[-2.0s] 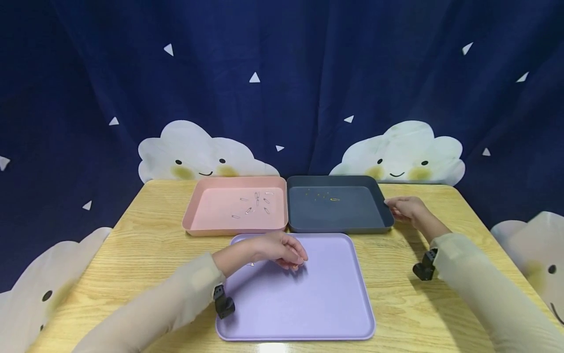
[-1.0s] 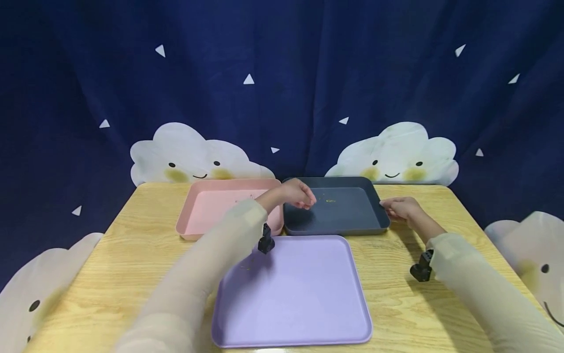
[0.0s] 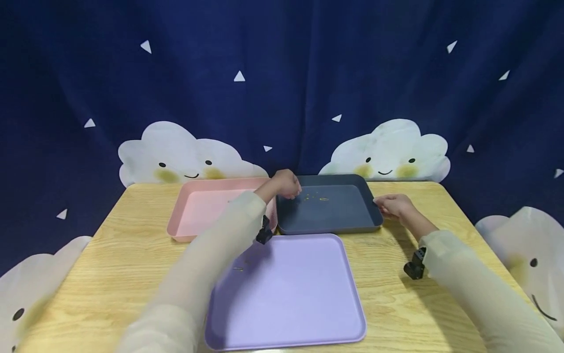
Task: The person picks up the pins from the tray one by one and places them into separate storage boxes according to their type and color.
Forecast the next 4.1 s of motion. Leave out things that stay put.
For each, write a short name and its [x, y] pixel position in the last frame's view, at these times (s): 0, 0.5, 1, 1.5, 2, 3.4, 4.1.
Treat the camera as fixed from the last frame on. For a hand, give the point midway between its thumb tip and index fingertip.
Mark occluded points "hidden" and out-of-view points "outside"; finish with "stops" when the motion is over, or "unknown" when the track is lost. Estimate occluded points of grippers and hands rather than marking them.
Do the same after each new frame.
gold safety pin: [241, 269] [241, 269] [240, 270] [239, 271] [243, 270] [273, 235] [297, 203]
left hand: [300, 193] [275, 218] [247, 263] [241, 270] [243, 268] [275, 235] [297, 202]

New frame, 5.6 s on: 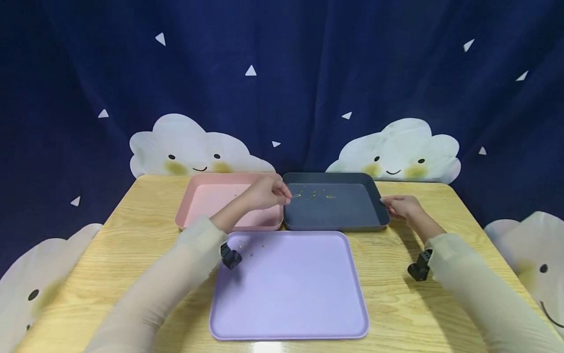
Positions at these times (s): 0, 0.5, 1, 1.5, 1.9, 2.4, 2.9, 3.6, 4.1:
gold safety pin: [251, 255] [253, 254] [255, 254] [257, 253] [265, 263] [285, 270] [299, 251] [318, 197] [325, 207]
left hand: [291, 201] [259, 253] [254, 255] [258, 256] [265, 262] [285, 269] [300, 252] [320, 198] [331, 195]

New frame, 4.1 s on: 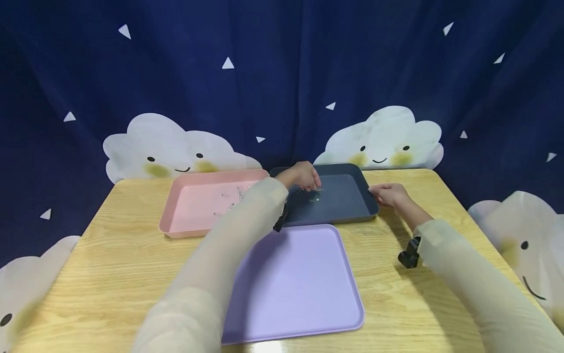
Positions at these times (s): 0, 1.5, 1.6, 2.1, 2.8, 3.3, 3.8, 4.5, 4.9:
gold safety pin: hidden hidden hidden [256, 245] [259, 260] [272, 269] [270, 267] [285, 238] [292, 210]
left hand: [319, 189] [256, 245] [255, 245] [256, 247] [260, 261] [271, 266] [275, 265] [289, 238] [296, 212]

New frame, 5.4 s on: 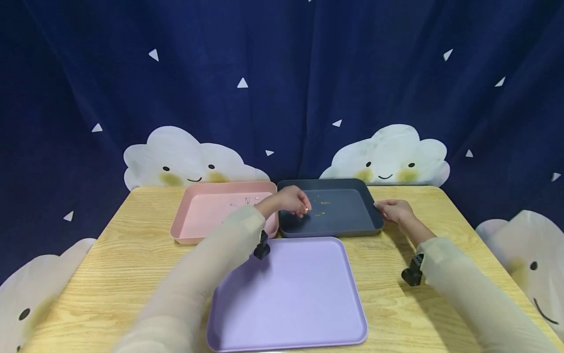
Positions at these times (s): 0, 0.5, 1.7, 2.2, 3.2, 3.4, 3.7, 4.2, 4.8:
gold safety pin: hidden hidden hidden [246, 258] [277, 278] [283, 279] [291, 273] [297, 259] [305, 224]
left hand: [309, 211] [312, 210] [247, 248] [246, 260] [275, 277] [283, 278] [292, 274] [299, 259] [305, 225]

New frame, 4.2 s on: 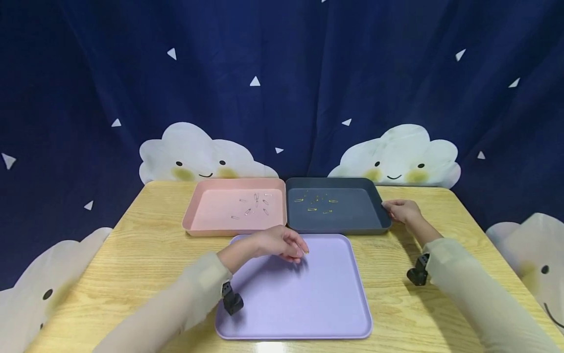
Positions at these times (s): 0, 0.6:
gold safety pin: [305, 255] [312, 221]
left hand: [306, 255] [313, 222]

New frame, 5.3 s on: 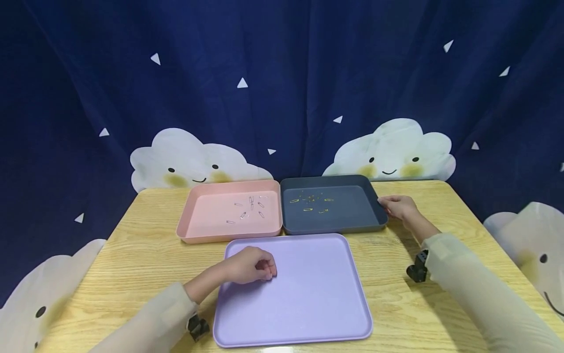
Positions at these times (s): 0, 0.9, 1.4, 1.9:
gold safety pin: [274, 277] [304, 252] [316, 222] [312, 210]
left hand: [274, 276] [305, 250] [315, 222] [312, 209]

